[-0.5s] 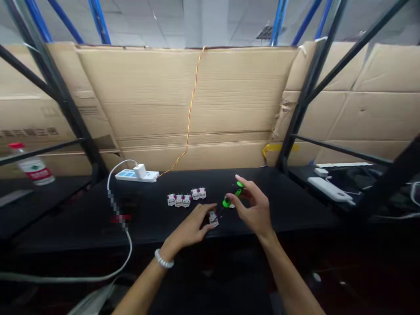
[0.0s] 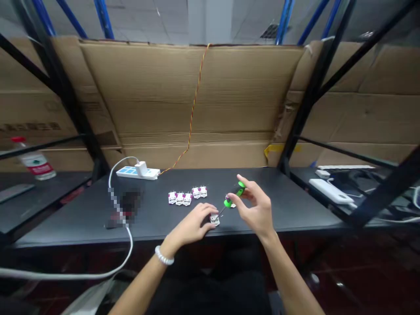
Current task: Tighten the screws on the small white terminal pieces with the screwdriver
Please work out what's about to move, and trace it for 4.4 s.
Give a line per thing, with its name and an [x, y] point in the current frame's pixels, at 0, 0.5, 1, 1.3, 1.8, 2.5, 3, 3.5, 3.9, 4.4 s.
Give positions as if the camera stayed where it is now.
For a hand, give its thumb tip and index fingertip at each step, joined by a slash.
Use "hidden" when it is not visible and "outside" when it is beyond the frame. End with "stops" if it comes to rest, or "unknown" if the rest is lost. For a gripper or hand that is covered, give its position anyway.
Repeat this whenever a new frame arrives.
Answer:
green and black screwdriver: [232, 197] [231, 197] [220, 196] [218, 195] [220, 193] [216, 194] [218, 195] [218, 191] stops
right hand: [230, 194]/[235, 177] [231, 194]/[233, 177] [223, 195]/[214, 179] [219, 190]/[213, 178] [221, 188]/[214, 174] [220, 188]/[212, 177] [216, 189]/[214, 177] [223, 185]/[215, 171] stops

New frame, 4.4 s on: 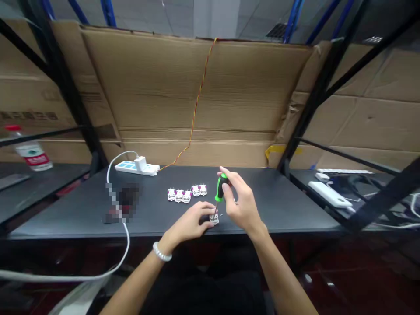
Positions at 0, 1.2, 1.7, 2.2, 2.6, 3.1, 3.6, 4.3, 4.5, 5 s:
green and black screwdriver: [220, 190] [220, 194] [220, 189] [219, 193] [220, 188] [215, 187] [237, 187] [238, 190] stops
right hand: [223, 185]/[217, 170] [220, 188]/[218, 174] [223, 185]/[216, 171] [221, 186]/[213, 171] [223, 187]/[218, 168] [214, 190]/[209, 172] [240, 186]/[240, 171] [242, 190]/[242, 174] stops

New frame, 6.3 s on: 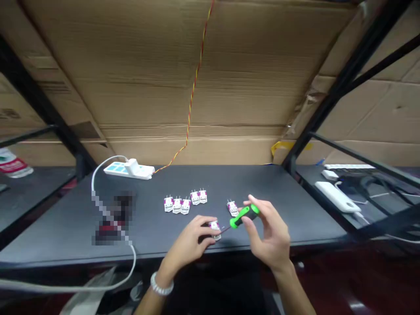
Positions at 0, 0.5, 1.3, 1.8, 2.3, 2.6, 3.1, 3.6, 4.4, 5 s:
green and black screwdriver: [241, 218] [241, 219] [237, 217] [224, 214] [232, 217] [237, 212] [254, 208] [256, 208] [276, 212] [279, 212]
left hand: [215, 239]/[222, 234] [214, 239]/[223, 235] [216, 239]/[222, 237] [215, 242]/[222, 237] [215, 242]/[221, 236] [215, 242]/[222, 236] [214, 241]/[221, 237] [219, 240]/[228, 236] [224, 231]/[230, 232] [223, 219]/[227, 223]
right hand: [245, 218]/[248, 198] [246, 219]/[249, 200] [244, 219]/[243, 195] [230, 216]/[225, 196] [232, 217]/[230, 197] [238, 211]/[239, 189] [254, 205]/[260, 190] [257, 204]/[264, 191] [278, 208]/[287, 197] [281, 207]/[290, 197]

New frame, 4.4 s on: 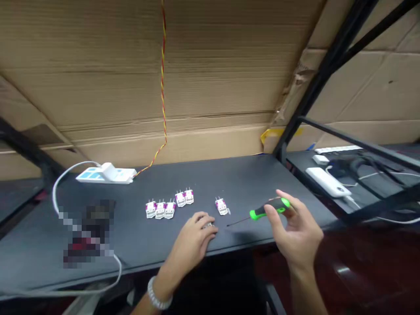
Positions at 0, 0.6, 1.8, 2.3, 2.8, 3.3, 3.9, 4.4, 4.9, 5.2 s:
green and black screwdriver: [264, 211] [267, 210] [260, 214] [243, 214] [230, 218] [228, 218] [227, 221] [225, 221] [205, 221] [208, 222]
white and purple terminal piece: [209, 227] hidden [210, 208] stops
white and purple terminal piece: [189, 197] [189, 197] [192, 199] [198, 227] [199, 232] stops
left hand: [212, 232]/[219, 232] [211, 219]/[216, 223] [185, 209]/[192, 198] [202, 236]/[199, 228] [202, 244]/[205, 227] stops
right hand: [265, 206]/[275, 193] [269, 205]/[278, 192] [264, 208]/[275, 197] [247, 212]/[257, 194] [233, 216]/[239, 195] [232, 217]/[238, 195] [230, 220]/[237, 197] [225, 221]/[231, 202] [208, 227]/[201, 212] [210, 219]/[206, 202]

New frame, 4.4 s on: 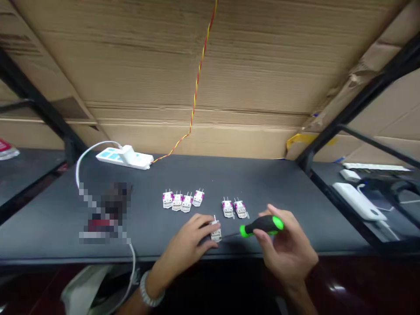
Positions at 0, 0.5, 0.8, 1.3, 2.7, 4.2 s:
green and black screwdriver: [257, 227] [241, 225] [243, 227] [243, 234] [256, 227] [254, 230]
right hand: [253, 227]/[268, 208] [240, 231]/[240, 215] [245, 223]/[244, 204] [246, 227]/[242, 207] [258, 221]/[264, 199] [259, 228]/[259, 203]

